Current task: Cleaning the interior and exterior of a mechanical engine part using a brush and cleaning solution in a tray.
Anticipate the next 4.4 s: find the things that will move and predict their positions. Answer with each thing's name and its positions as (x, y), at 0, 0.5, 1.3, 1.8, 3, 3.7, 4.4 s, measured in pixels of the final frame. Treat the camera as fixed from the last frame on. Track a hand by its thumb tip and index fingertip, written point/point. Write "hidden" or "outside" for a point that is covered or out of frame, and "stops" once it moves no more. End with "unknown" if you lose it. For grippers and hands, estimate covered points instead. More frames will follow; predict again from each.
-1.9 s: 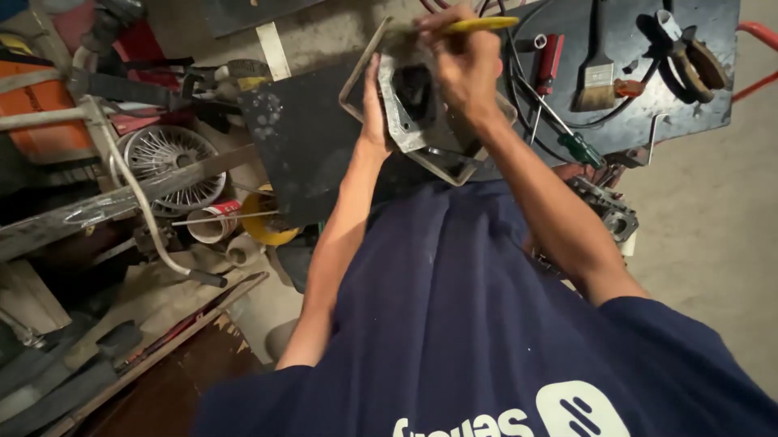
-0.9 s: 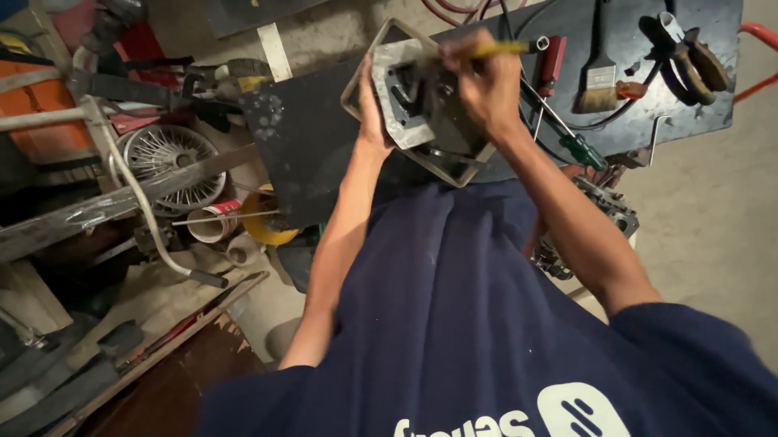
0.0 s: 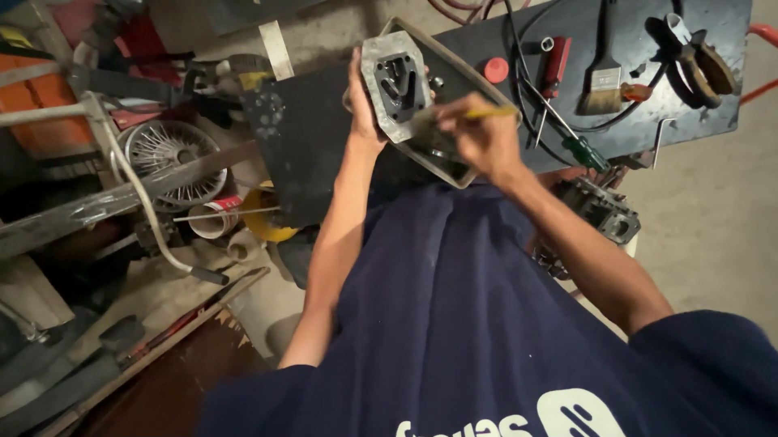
finned metal cylinder head: (396, 85) (397, 91) (429, 98) (412, 97) (416, 101) (416, 98) (398, 102)
yellow-handled brush: (464, 115) (455, 134) (504, 124) (485, 127) (432, 43) (440, 39) (450, 29)
left hand: (357, 50)/(410, 51) (357, 58)/(410, 60) (442, 129)/(439, 66) (391, 127)/(343, 63) (417, 125)/(392, 74) (420, 125)/(387, 71) (374, 136)/(318, 99)
right hand: (444, 120)/(443, 118) (454, 143)/(436, 138) (487, 124)/(490, 113) (469, 128)/(471, 125) (436, 69)/(425, 44) (439, 56)/(437, 50) (426, 41)/(433, 34)

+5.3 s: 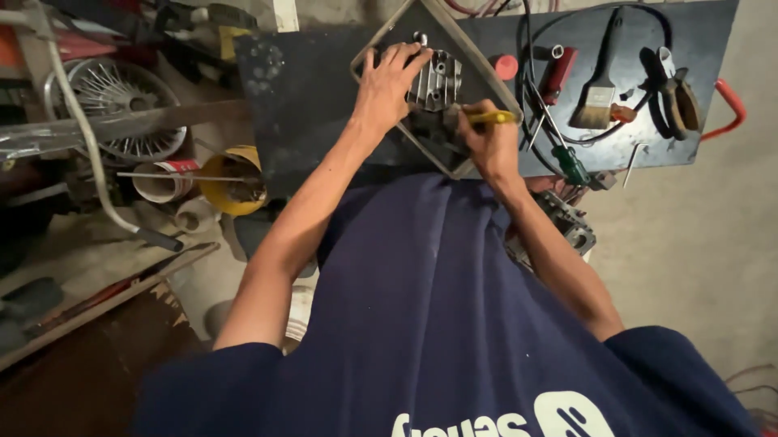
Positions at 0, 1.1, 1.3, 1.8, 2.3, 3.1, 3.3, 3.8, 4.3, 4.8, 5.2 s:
yellow-handled brush: (479, 118) (500, 109) (488, 121) (506, 99) (466, 95) (487, 79) (465, 122) (495, 71) (470, 98) (476, 86) (486, 86)
left hand: (408, 104)/(429, 51) (430, 119)/(445, 41) (430, 111)/(438, 49) (405, 48)/(418, 54) (395, 46)/(401, 57) (402, 50)/(413, 38) (396, 40)/(403, 26) (408, 34)/(440, 33) (397, 24)/(421, 32) (394, 24)/(423, 24) (424, 33)/(433, 65)
right hand: (459, 114)/(463, 111) (484, 110)/(484, 105) (476, 120)/(476, 112) (486, 88)/(484, 82) (440, 94)/(436, 88) (452, 67)/(449, 62) (449, 105)/(428, 94) (473, 58)/(472, 48) (445, 87)/(440, 83) (447, 77)/(444, 65) (455, 73)/(455, 69)

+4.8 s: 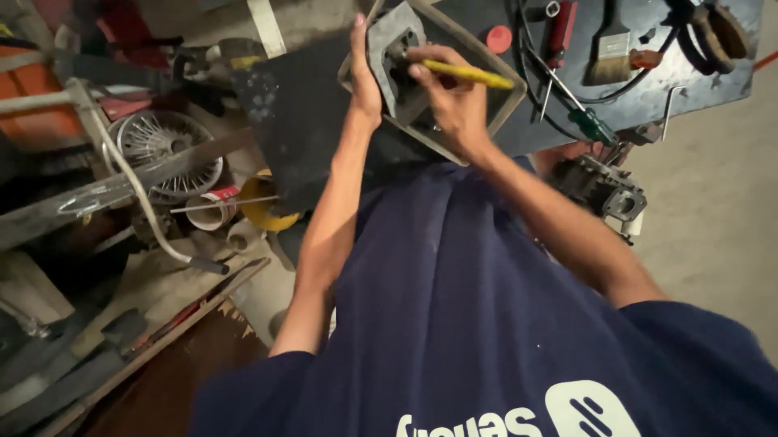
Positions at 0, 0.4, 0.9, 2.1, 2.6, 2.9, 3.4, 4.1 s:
finned metal cylinder head: (397, 61) (408, 66) (415, 71) (446, 68) (447, 72) (434, 85) (431, 77) (417, 80)
yellow-handled brush: (450, 69) (463, 65) (460, 121) (512, 102) (509, 102) (552, 90) (518, 100) (514, 69)
left hand: (360, 25)/(392, 16) (386, 28)/(407, 56) (404, 25)/(399, 59) (458, 96)/(450, 34) (456, 110)/(447, 36) (451, 116)/(441, 53) (444, 102)/(434, 42) (429, 98)/(417, 44)
right hand: (418, 67)/(412, 56) (428, 60)/(428, 55) (436, 105)/(418, 95) (490, 101)/(489, 92) (489, 101)/(487, 92) (515, 78)/(515, 69) (485, 97)/(483, 83) (484, 77)/(483, 69)

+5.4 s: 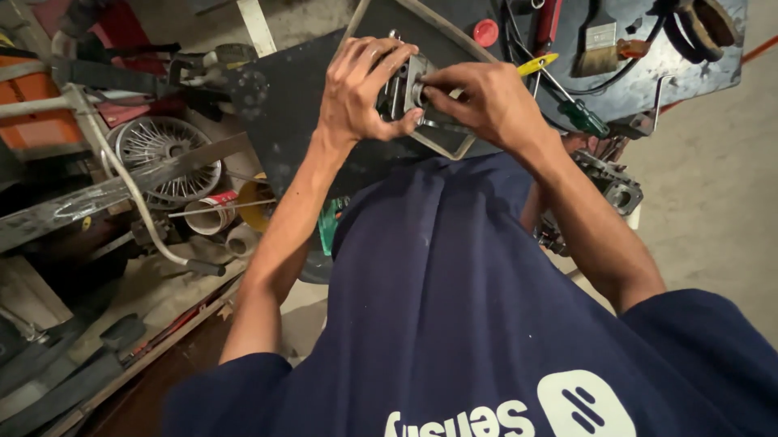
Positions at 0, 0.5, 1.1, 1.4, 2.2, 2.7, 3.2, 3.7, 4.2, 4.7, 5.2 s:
finned metal cylinder head: (405, 87) (410, 94) (449, 160) (456, 177) (463, 199) (420, 121) (411, 112) (423, 115) (402, 98) (417, 66) (400, 60)
left hand: (424, 110)/(413, 49) (421, 103)/(421, 59) (388, 214)/(456, 65) (374, 215)/(474, 82) (380, 323)/(484, 156) (437, 193)/(436, 57) (414, 190)/(424, 66) (429, 200)/(438, 88) (393, 102)/(387, 60) (400, 87)/(354, 30) (399, 84)/(395, 44)
right hand: (428, 94)/(424, 82) (430, 90)/(435, 90) (500, 195)/(496, 150) (500, 223)/(510, 172) (555, 224)/(501, 274) (449, 178)/(456, 151) (451, 160)/(468, 154) (460, 133)/(454, 117) (441, 84)/(425, 87) (436, 88)/(431, 38) (449, 135)/(446, 118)

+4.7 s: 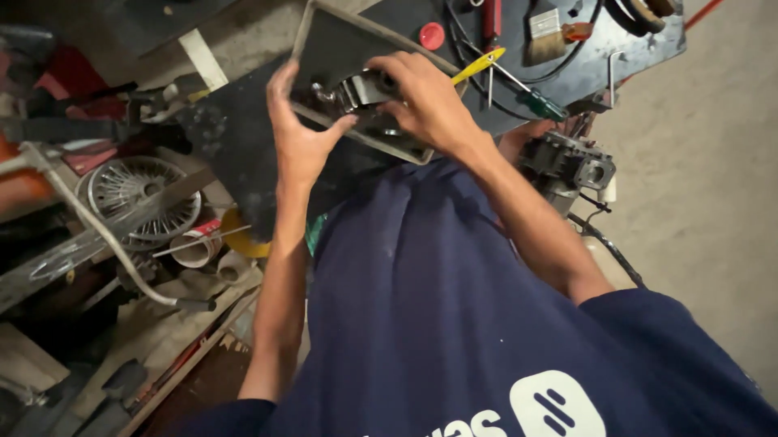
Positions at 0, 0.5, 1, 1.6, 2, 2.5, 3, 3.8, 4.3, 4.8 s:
finned metal cylinder head: (362, 92) (347, 86) (350, 75) (349, 81) (347, 85) (358, 94) (361, 93) (354, 84) (369, 93) (356, 92)
thin metal scraper blade: (394, 131) (408, 137) (434, 100) (382, 78) (390, 75) (381, 87) (373, 95) (375, 89) (393, 92) (399, 71)
left hand: (351, 113)/(294, 67) (352, 108)/(340, 71) (367, 85)/(343, 58) (362, 90)/(346, 64) (367, 95)/(347, 65) (373, 103)/(358, 72) (359, 105)/(357, 71) (364, 95)/(350, 67) (381, 102)/(366, 73) (370, 105)/(353, 77)
right hand: (385, 109)/(370, 64) (411, 147)/(405, 131) (432, 104)/(426, 92) (392, 81)/(392, 80) (417, 82)/(412, 75) (405, 89)/(398, 84) (400, 115)/(383, 93) (395, 103)/(386, 89) (413, 103)/(404, 91) (414, 99)/(403, 64)

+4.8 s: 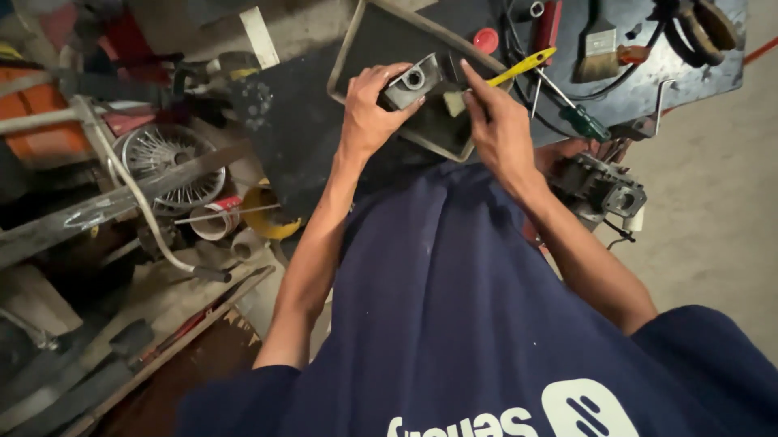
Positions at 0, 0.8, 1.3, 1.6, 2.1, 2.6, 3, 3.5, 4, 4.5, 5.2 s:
finned metal cylinder head: (410, 84) (421, 88) (418, 80) (419, 80) (423, 88) (414, 77) (407, 62) (428, 49) (393, 62) (393, 74) (400, 81)
thin metal scraper blade: (457, 68) (442, 57) (439, 89) (438, 78) (444, 64) (436, 77) (434, 70) (442, 45) (475, 87) (461, 87) (458, 107)
left hand: (421, 98)/(410, 68) (432, 98)/(420, 70) (417, 98)/(414, 65) (430, 95)/(415, 64) (420, 108)/(421, 67) (422, 89)/(411, 61) (422, 74)/(401, 48) (444, 62)/(427, 38) (394, 90)/(412, 58) (390, 97)/(352, 52) (393, 74)/(373, 33)
right hand: (467, 97)/(463, 61) (457, 85)/(444, 58) (456, 115)/(441, 90) (450, 103)/(439, 77) (461, 87)/(448, 61) (456, 97)/(441, 78) (448, 100)/(436, 73) (459, 49)/(470, 43) (491, 96)/(496, 98) (476, 99)/(483, 89) (470, 127)/(466, 103)

